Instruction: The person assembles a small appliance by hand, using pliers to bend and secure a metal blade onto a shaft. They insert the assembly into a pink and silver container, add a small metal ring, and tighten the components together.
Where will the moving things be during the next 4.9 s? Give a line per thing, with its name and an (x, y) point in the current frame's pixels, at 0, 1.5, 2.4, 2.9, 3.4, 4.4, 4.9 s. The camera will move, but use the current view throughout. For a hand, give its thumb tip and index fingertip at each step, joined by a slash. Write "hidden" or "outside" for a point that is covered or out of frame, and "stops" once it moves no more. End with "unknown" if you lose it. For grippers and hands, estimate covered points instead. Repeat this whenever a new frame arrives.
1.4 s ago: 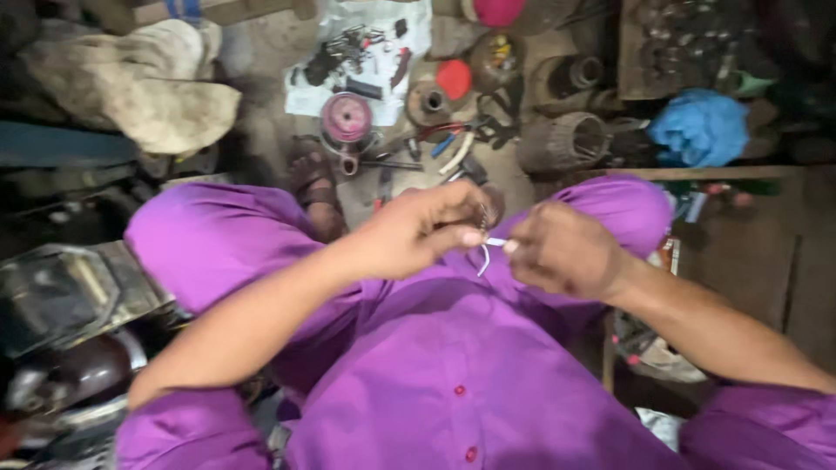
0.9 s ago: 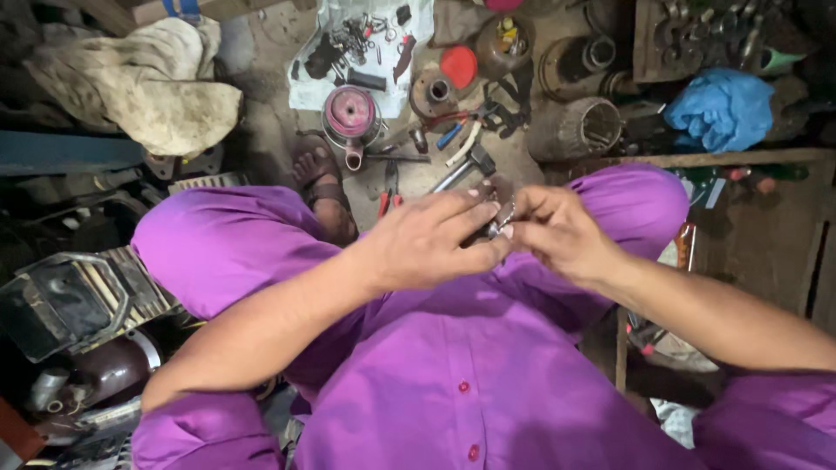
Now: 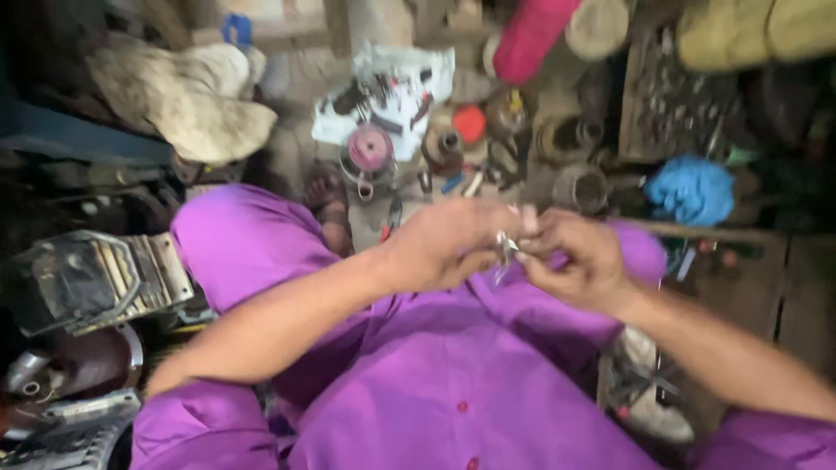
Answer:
metal blender blade with shaft: (506, 248) (313, 3) outside outside outside (496, 56) (498, 78)
small metal ring: hidden hidden hidden hidden hidden (537, 55) (509, 78)
left hand: (500, 263)/(518, 204) (325, 11)/outside (484, 0)/outside outside outside (497, 85)/(508, 12) (500, 108)/(507, 37)
right hand: (520, 256)/(527, 245) (409, 82)/(411, 79) unknown

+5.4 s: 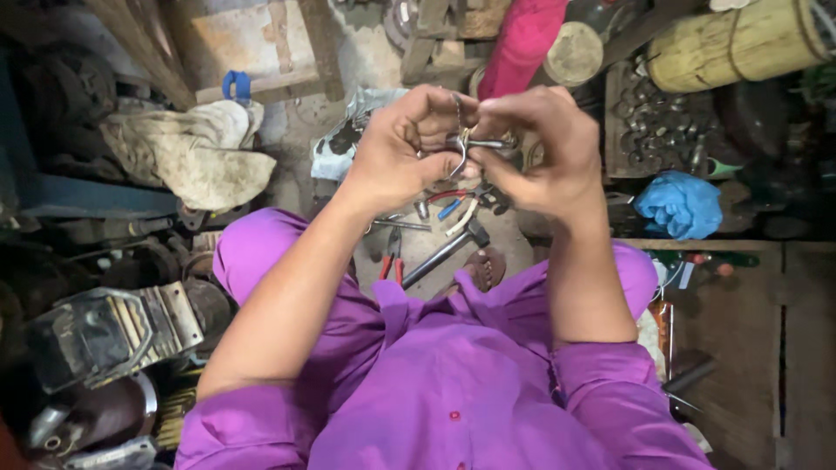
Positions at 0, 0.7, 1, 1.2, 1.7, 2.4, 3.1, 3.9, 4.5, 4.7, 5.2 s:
metal blender blade with shaft: (465, 142) (378, 87) (395, 121) (506, 212) hidden hidden hidden hidden hidden hidden hidden
pink and silver blender jar: hidden hidden (485, 191) (586, 215) (620, 221) (573, 221) (562, 268) (511, 221) (420, 251) (410, 246) (401, 244)
left hand: (460, 160)/(467, 102) (390, 118)/(346, 44) (414, 147)/(361, 84) (505, 230)/(493, 177) (588, 243)/(597, 223) (562, 244)/(562, 239) (554, 259)/(573, 226) (496, 234)/(520, 204) (443, 253)/(446, 210) (442, 219)/(461, 200) (418, 241)/(441, 231)
right hand: (485, 152)/(507, 100) (346, 175)/(361, 137) (523, 168)/(520, 149) (595, 208)/(570, 190) (604, 218)/(569, 199) (633, 248)/(591, 226) (641, 288)/(623, 331) (601, 356)/(682, 208) (448, 306)/(522, 220) (436, 301)/(505, 216) (490, 239)/(494, 179)

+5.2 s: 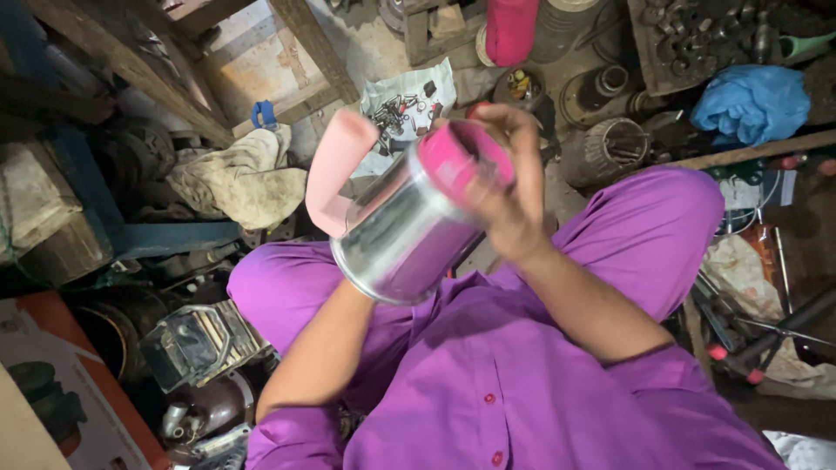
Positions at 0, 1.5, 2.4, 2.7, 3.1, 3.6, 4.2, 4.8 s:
pink and silver blender jar: (415, 211) (462, 162) (466, 163) (465, 165) (466, 166) (462, 156) (452, 156) (431, 157)
left hand: (427, 203)/(450, 190) (397, 161)/(424, 140) (399, 161)/(420, 147) (396, 160)/(416, 142) (396, 161)/(418, 144) (393, 157)/(412, 136) (395, 148)/(400, 139) (372, 143)/(384, 127)
right hand: (477, 179)/(479, 119) (444, 162)/(459, 159) (444, 168)/(462, 161) (450, 173)/(459, 157) (449, 171)/(461, 156) (451, 170)/(462, 150) (451, 140)/(446, 120) (454, 163)/(465, 127)

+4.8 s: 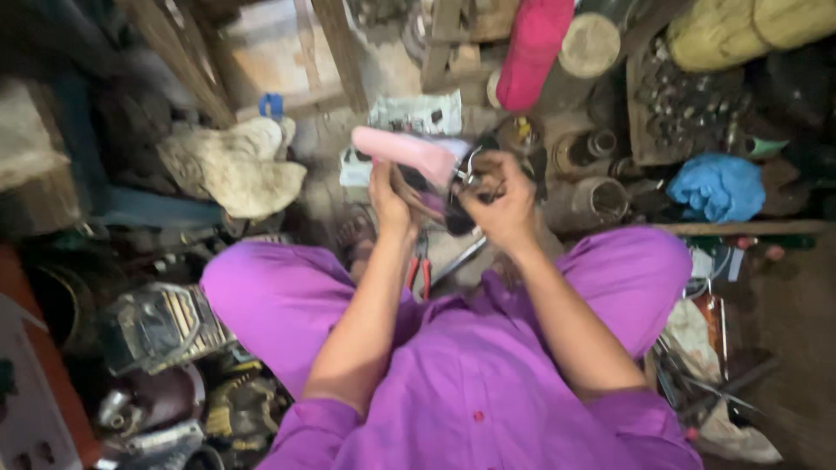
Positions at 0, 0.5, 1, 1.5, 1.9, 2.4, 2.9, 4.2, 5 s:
metal blender blade with shaft: (473, 176) (496, 167) (505, 154) (461, 163) (459, 157) (468, 180) (506, 181) (391, 113) (413, 117)
pink and silver blender jar: (438, 180) (424, 172) (433, 161) (409, 160) (384, 168) (376, 179) (382, 179) (346, 153) (346, 153)
red-handled pliers: (419, 268) (419, 268) (419, 268) (419, 268) (419, 268) (419, 268) (419, 268) (415, 259) (427, 251)
left hand: (383, 156)/(397, 144) (379, 148)/(402, 134) (381, 144)/(412, 129) (369, 155)/(402, 143) (375, 180)/(361, 161) (375, 183)/(352, 173) (381, 176)/(356, 180) (424, 116)/(406, 105) (434, 117)/(386, 49)
right hand: (461, 190)/(477, 158) (489, 184)/(511, 148) (504, 159)/(505, 136) (448, 164)/(452, 140) (458, 158)/(456, 134) (475, 191)/(473, 168) (516, 181)/(509, 160) (399, 263)/(420, 239) (404, 224)/(405, 223)

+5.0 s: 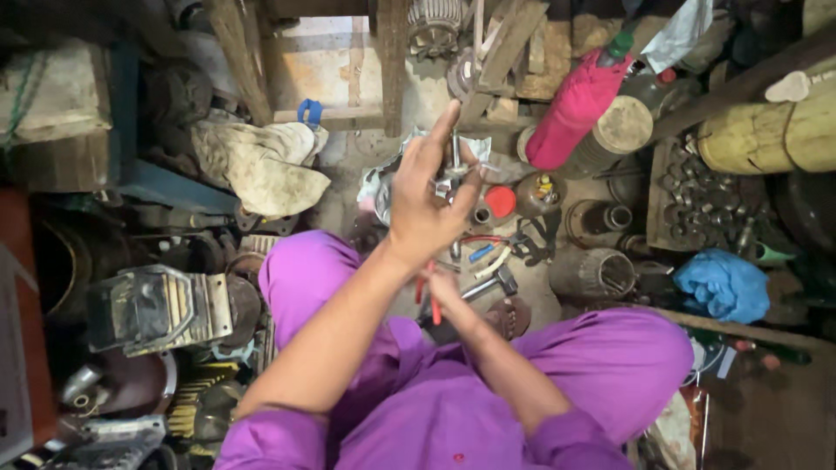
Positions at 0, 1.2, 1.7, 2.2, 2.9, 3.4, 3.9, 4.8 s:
metal blender blade with shaft: (457, 170) (505, 245) (506, 243) (513, 246) (510, 262) (506, 234) (489, 252) (530, 259)
red-handled pliers: (428, 290) (581, 286) (576, 270) (581, 270) (571, 274) (560, 254) (587, 256) (567, 329)
left hand: (476, 173)/(449, 103) (529, 262)/(527, 193) (528, 260)/(528, 197) (538, 260)/(538, 216) (526, 281)/(534, 224) (525, 251)/(531, 206) (468, 248)/(536, 210) (527, 315)/(538, 196)
right hand: (410, 258)/(411, 257) (573, 291)/(588, 280) (570, 282)/(581, 268) (568, 263)/(601, 245) (561, 273)/(576, 248) (545, 257)/(582, 242) (519, 268)/(536, 246) (556, 262)/(574, 273)

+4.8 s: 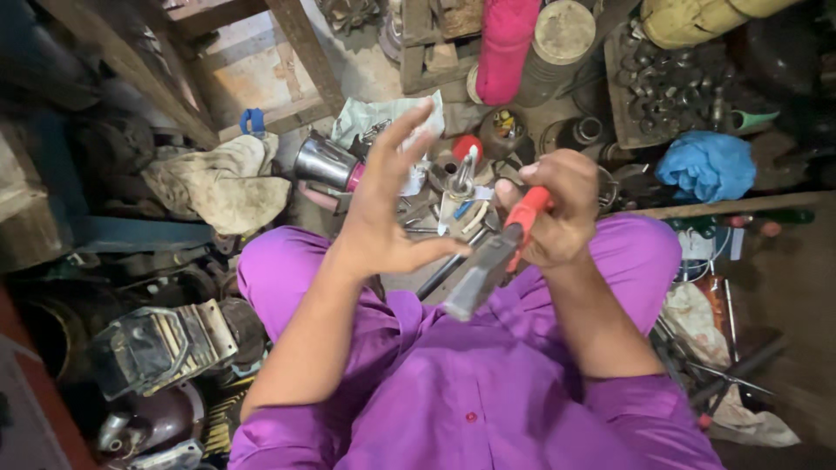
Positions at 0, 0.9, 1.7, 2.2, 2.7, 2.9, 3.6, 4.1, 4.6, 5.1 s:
metal blender blade with shaft: (460, 189) (433, 192) (439, 191) (430, 195) (424, 214) (429, 198) (366, 153) (419, 148) (462, 154) (469, 156)
red-handled pliers: (503, 245) (522, 193) (527, 185) (525, 190) (522, 202) (516, 190) (415, 252) stops
left hand: (464, 244)/(432, 123) (451, 201)/(455, 158) (462, 199)/(460, 158) (450, 206)/(447, 194) (446, 223)/(440, 179) (451, 205)/(441, 159) (393, 143)/(345, 104) (423, 159)/(394, 126) (396, 179)/(360, 106) (333, 140)/(275, 148)
right hand: (488, 185)/(503, 190) (525, 184)/(528, 167) (510, 188)/(541, 182) (521, 183)/(539, 155) (510, 201)/(526, 171) (500, 197)/(533, 167) (399, 268)/(408, 247) (437, 157)/(415, 144) (474, 165)/(464, 146) (486, 168)/(479, 148)

